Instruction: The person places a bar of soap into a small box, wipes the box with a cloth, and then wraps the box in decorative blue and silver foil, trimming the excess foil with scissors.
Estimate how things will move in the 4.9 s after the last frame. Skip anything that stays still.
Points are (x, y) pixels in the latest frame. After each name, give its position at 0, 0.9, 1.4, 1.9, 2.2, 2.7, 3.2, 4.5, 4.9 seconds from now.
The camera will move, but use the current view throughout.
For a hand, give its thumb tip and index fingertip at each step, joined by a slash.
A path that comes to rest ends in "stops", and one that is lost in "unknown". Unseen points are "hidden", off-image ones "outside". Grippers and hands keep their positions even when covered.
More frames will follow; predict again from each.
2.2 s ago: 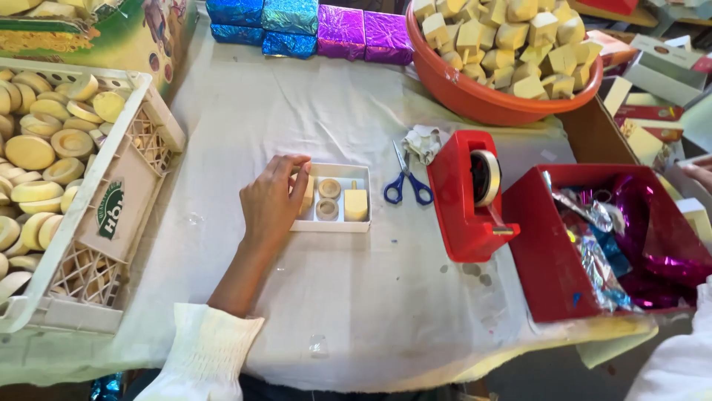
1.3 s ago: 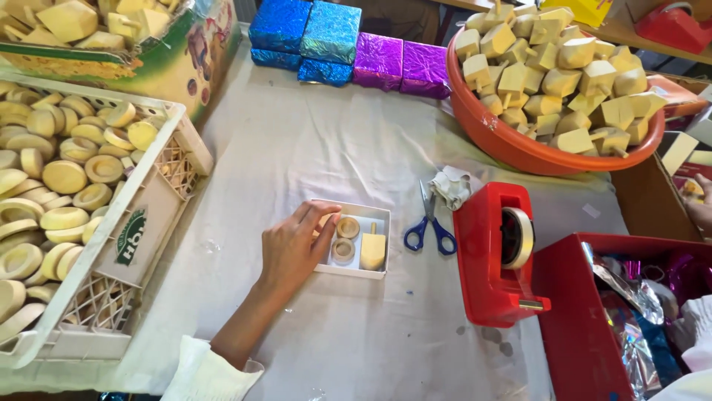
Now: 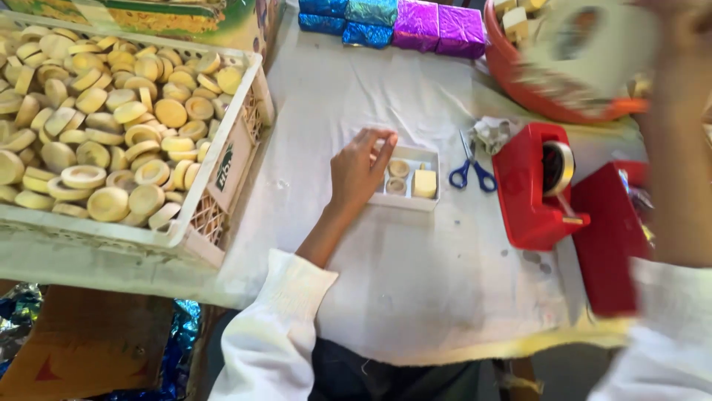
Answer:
white cardboard box base: (402, 178) (405, 216) (405, 216) (405, 216) (405, 216) (407, 218) (405, 219) (417, 218) (405, 213)
floral printed box lid: (587, 47) (414, 181) (414, 180) (413, 182) (414, 183) (417, 185) (416, 187) (417, 183) (414, 180)
left hand: (396, 144)/(394, 139) (386, 148)/(378, 135) (385, 154)/(374, 148) (384, 156)/(376, 149) (387, 164)/(380, 150) (390, 167)/(381, 152) (390, 171)/(381, 155) (419, 216)/(421, 182) (392, 176)/(376, 155)
right hand: outside (464, 169)/(456, 156) (458, 170)/(452, 166) (453, 176)/(448, 171) (453, 177)/(450, 172) (453, 180)/(448, 173) (452, 183)/(447, 176) (442, 183)/(444, 167) (442, 183)/(447, 167)

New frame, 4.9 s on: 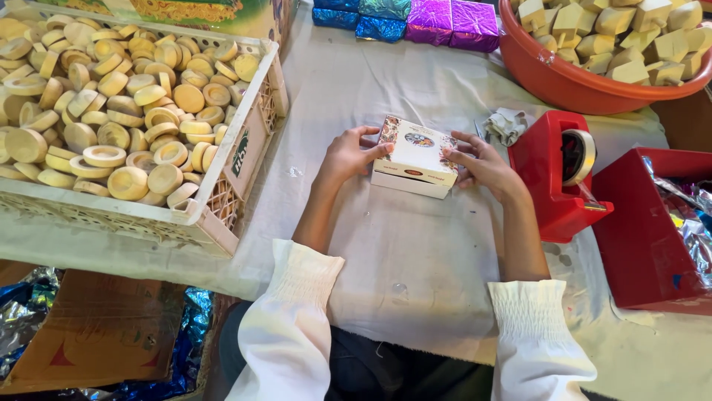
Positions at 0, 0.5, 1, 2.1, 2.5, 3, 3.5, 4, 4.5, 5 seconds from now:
white cardboard box base: (411, 185) (419, 190) (420, 192) (425, 191) (420, 183) (420, 183) (420, 183) (420, 183) (419, 192) (418, 196)
floral printed box lid: (417, 150) (422, 152) (417, 152) (422, 152) (430, 138) (429, 141) (430, 152) (425, 153) (421, 157) (421, 162)
left hand: (394, 148)/(378, 128) (421, 174)/(419, 137) (417, 177)/(421, 155) (415, 189)/(426, 155) (401, 132)/(390, 112) (387, 133)/(379, 127) (393, 144)/(365, 128) (390, 143)/(370, 132) (396, 133)/(384, 130) (398, 137)/(382, 133)
right hand: (446, 151)/(451, 136) (450, 148)/(447, 140) (444, 155)/(447, 141) (442, 159)/(448, 139) (461, 139)/(471, 116) (473, 143)/(474, 106) (465, 164)/(471, 129) (458, 153)/(466, 132) (454, 140)/(454, 135) (452, 142)/(449, 137)

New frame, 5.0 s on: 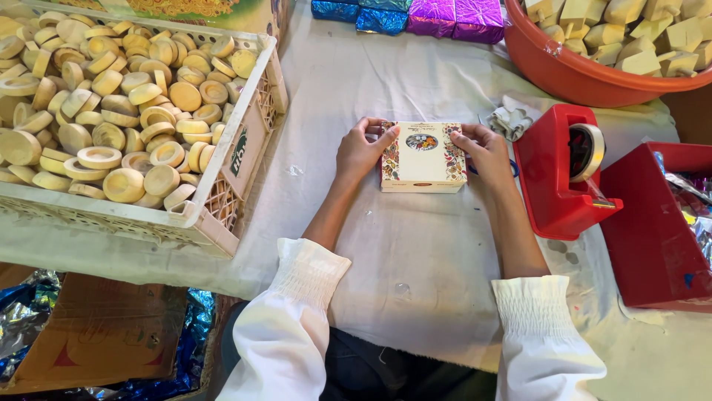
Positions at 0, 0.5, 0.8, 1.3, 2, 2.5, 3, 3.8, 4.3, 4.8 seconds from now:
white cardboard box base: (421, 189) (418, 194) (419, 193) (419, 194) (442, 147) (435, 145) (428, 151) (418, 172) (409, 175) (416, 167)
floral printed box lid: (423, 155) (420, 159) (421, 159) (419, 162) (448, 134) (440, 116) (430, 121) (401, 141) (412, 143) (414, 138)
left hand: (399, 129)/(383, 125) (400, 132)/(384, 123) (402, 133)/(382, 124) (395, 136)/(383, 129) (442, 168)/(440, 122) (434, 150)/(419, 93) (431, 150)/(424, 103) (432, 167)/(431, 139) (385, 137)/(368, 113) (376, 130)/(370, 117)
right hand: (455, 134)/(452, 129) (455, 132)/(454, 130) (453, 136)/(451, 129) (444, 140)/(440, 133) (482, 117)/(458, 113) (433, 146)/(457, 101) (433, 147)/(441, 109) (474, 123)/(468, 126) (449, 147)/(453, 141) (454, 142)/(454, 138)

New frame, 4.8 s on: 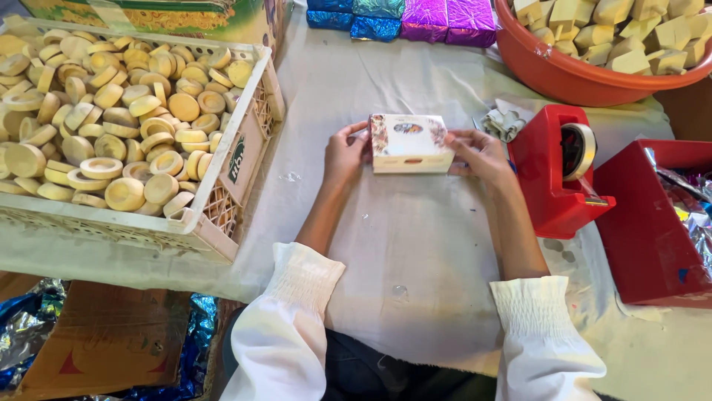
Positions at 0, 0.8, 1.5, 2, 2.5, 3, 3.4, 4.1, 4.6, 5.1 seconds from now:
white cardboard box base: (412, 168) (395, 159) (416, 139) (420, 148) (409, 140) (400, 177) (403, 178) (405, 177) (401, 185) (401, 185)
floral printed box lid: (409, 139) (399, 135) (410, 120) (411, 127) (406, 123) (402, 146) (405, 146) (407, 145) (403, 151) (403, 151)
left hand: (371, 133)/(366, 120) (343, 119)/(358, 126) (411, 150)/(391, 116) (415, 167)/(403, 131) (417, 163)/(402, 130) (391, 142)/(383, 127) (382, 137)/(372, 123) (383, 135)/(371, 119) (406, 214)/(409, 198) outside
right hand: (448, 142)/(449, 138) (417, 171)/(419, 126) (450, 128)/(455, 97) (442, 147)/(453, 107) (440, 138)/(451, 101) (454, 140)/(453, 140) (456, 146)/(457, 139) (450, 144)/(453, 140) (454, 122)/(462, 123) (467, 127)/(467, 120)

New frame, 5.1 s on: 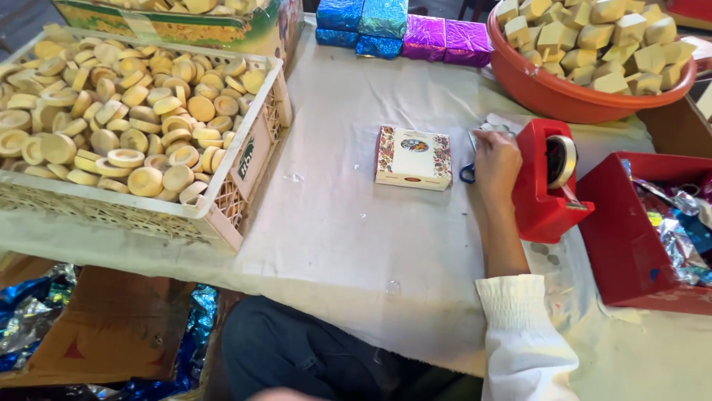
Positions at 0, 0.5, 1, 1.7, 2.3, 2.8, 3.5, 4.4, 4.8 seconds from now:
white cardboard box base: (412, 185) (412, 185) (408, 180) (391, 182) (409, 194) (413, 197) (407, 194) (406, 191) (405, 198)
floral printed box lid: (413, 156) (413, 156) (411, 152) (416, 160) (412, 168) (413, 167) (416, 167) (416, 168) (409, 170)
crumpled white cloth: (493, 129) (501, 125) (462, 90) (375, 148) (396, 142) (427, 173) (391, 159) (368, 171) (412, 168)
left hand: outside (423, 162)/(414, 123) (414, 197)/(377, 122) (411, 197)/(390, 136) (412, 200)/(389, 137) stops
right hand: (474, 143)/(474, 137) (506, 129)/(507, 110) (474, 120)/(472, 99) (408, 171)/(395, 150) (418, 163)/(412, 145) (454, 189)/(439, 171) (421, 176)/(405, 158) (403, 180)/(390, 163) (438, 173)/(432, 161)

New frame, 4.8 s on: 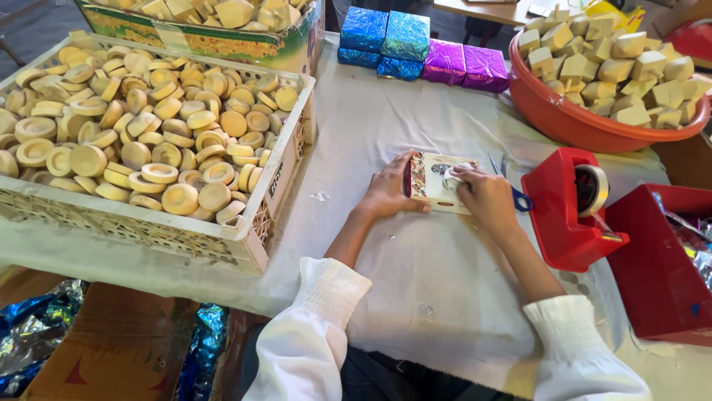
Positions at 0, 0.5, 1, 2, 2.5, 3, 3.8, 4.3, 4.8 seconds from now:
crumpled white cloth: (453, 179) (411, 162) (446, 177) (457, 195) (419, 154) (471, 184) (459, 157) (412, 179) (475, 197)
right hand: (457, 184)/(450, 173) (422, 167)/(416, 155) (457, 190)/(448, 176) (469, 205)/(454, 189) (431, 170)/(418, 154) (476, 195)/(464, 184) (461, 169)/(454, 150) (428, 193)/(413, 175) (477, 202)/(465, 194)

